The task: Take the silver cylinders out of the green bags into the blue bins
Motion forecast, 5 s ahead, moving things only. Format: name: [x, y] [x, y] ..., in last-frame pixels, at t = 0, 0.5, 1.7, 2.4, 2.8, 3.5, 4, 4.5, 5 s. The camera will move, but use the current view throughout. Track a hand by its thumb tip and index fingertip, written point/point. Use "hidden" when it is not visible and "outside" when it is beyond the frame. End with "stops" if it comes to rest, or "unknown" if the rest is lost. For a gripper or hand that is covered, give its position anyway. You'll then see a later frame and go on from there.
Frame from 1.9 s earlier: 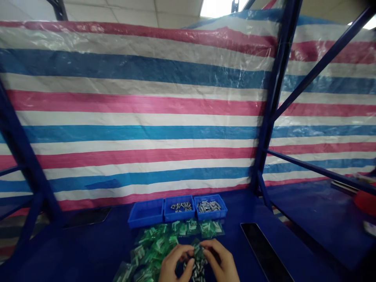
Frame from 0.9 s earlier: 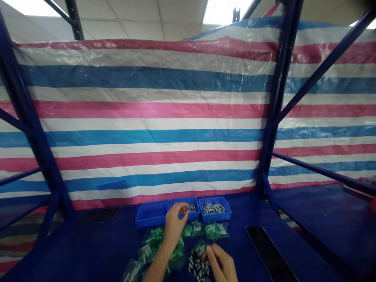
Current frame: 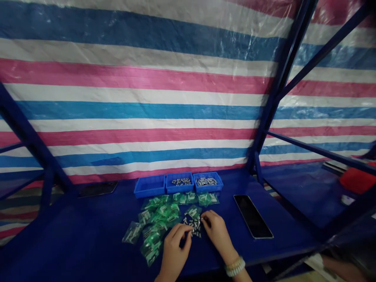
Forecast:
small silver cylinder: hidden hidden [186, 227] [191, 224] [189, 215] hidden hidden hidden hidden
left hand: [189, 231]/[194, 230] [185, 222]/[183, 216] [185, 230]/[188, 229] [191, 229]/[190, 221] [188, 211]/[188, 210] [188, 239]/[192, 234] [189, 232]/[192, 234] [190, 229]/[187, 235] [190, 231]/[188, 226]
right hand: [205, 218]/[201, 220] [186, 216]/[184, 220] [203, 231]/[198, 230] [193, 224]/[193, 223] [191, 216]/[187, 224] [202, 235]/[199, 236] [201, 229]/[197, 228] [195, 231]/[190, 229] [192, 224]/[190, 231]

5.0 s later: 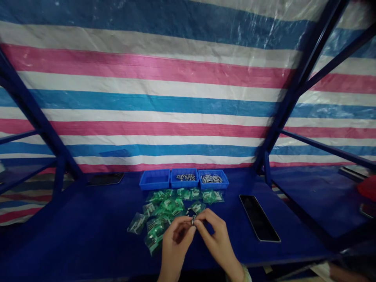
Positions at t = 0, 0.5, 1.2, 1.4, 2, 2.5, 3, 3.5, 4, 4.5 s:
small silver cylinder: hidden hidden hidden [193, 225] [195, 226] [188, 177] hidden hidden hidden hidden
small silver cylinder: hidden hidden hidden hidden hidden hidden hidden [193, 221] [194, 226] [189, 181]
left hand: [195, 228]/[191, 223] [188, 177]/[188, 173] [188, 223]/[192, 226] [193, 225]/[191, 226] [197, 233]/[194, 225] [190, 180]/[189, 176] [186, 223]/[190, 221] [191, 221]/[192, 220] [196, 230]/[193, 222] [189, 186]/[189, 183]
right hand: [197, 221]/[194, 227] [203, 219]/[196, 225] [205, 228]/[201, 229] [201, 227]/[198, 218] [198, 224]/[197, 228] [197, 222]/[194, 232] [204, 229]/[201, 234] [203, 226]/[198, 217] [198, 224]/[195, 227] [199, 223]/[196, 232]

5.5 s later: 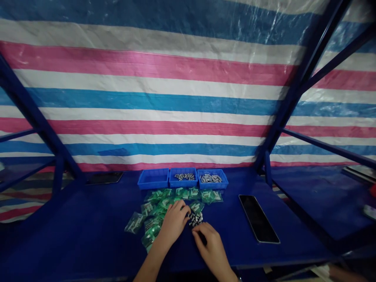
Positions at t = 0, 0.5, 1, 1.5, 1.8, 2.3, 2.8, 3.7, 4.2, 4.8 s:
small silver cylinder: hidden [190, 228] [190, 227] [186, 184] hidden hidden hidden hidden hidden hidden
left hand: [186, 216]/[190, 215] [193, 229]/[188, 227] [193, 233]/[189, 226] [187, 187]/[188, 185] [184, 191]/[186, 186] [184, 213]/[189, 214] [185, 214]/[191, 216] [191, 236]/[187, 236] [192, 236]/[190, 235] [180, 183]/[180, 177]
right hand: [196, 231]/[191, 234] [197, 230]/[192, 223] [195, 230]/[190, 231] [194, 222]/[186, 225] [199, 225]/[192, 227] [199, 223]/[193, 225] [195, 220]/[190, 221] [192, 234]/[189, 235] [193, 228]/[191, 238] [195, 232]/[189, 244]

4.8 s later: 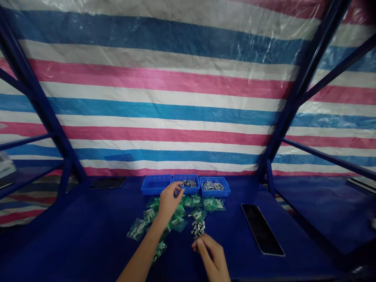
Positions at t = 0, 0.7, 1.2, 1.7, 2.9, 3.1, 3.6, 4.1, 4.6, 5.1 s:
small silver cylinder: hidden hidden hidden hidden hidden hidden [193, 202] [194, 201] [189, 188] hidden
left hand: [183, 188]/[184, 182] [188, 215]/[189, 215] [193, 208]/[193, 207] [193, 201]/[190, 198] [190, 199]/[193, 196] [192, 226]/[195, 223] [193, 203]/[192, 202] [196, 204]/[193, 200] [189, 188]/[190, 188] [195, 231]/[194, 222]
right hand: [199, 237]/[193, 251] [207, 227]/[205, 224] [205, 221]/[200, 215] [193, 198]/[191, 200] [202, 192]/[199, 202] [200, 195]/[198, 204] [195, 202]/[193, 194] [197, 199]/[196, 202] [199, 195]/[196, 202] [201, 194]/[198, 200]

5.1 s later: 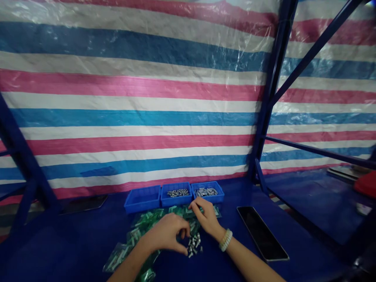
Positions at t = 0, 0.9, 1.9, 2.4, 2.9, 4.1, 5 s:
small silver cylinder: hidden [183, 212] [175, 195] hidden hidden hidden hidden
small silver cylinder: hidden hidden hidden hidden [189, 236] [183, 211] hidden
left hand: [189, 250]/[187, 238] [183, 215]/[182, 213] [175, 196]/[176, 194] [188, 206]/[194, 198] [188, 242]/[188, 237] [186, 213]/[183, 212] [189, 234]/[192, 234]
right hand: [192, 202]/[190, 211] [186, 213]/[184, 212] unknown

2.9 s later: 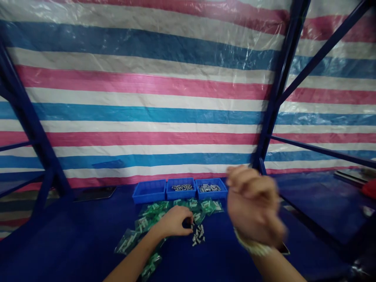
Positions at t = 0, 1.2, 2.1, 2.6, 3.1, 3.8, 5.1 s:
small silver cylinder: [192, 226] [188, 202] hidden hidden hidden hidden hidden
small silver cylinder: hidden hidden hidden [193, 207] [189, 201] [188, 192] hidden
left hand: [191, 231]/[192, 227] [190, 205]/[187, 204] [192, 225]/[196, 225] [194, 208]/[191, 208] [189, 203]/[187, 201] [188, 193]/[189, 191] [190, 221]/[193, 222]
right hand: [246, 202]/[231, 193] [191, 202]/[189, 205] [197, 192]/[194, 198] [194, 198]/[191, 198] [191, 202]/[190, 201] [191, 199]/[189, 205] [196, 198]/[193, 199]

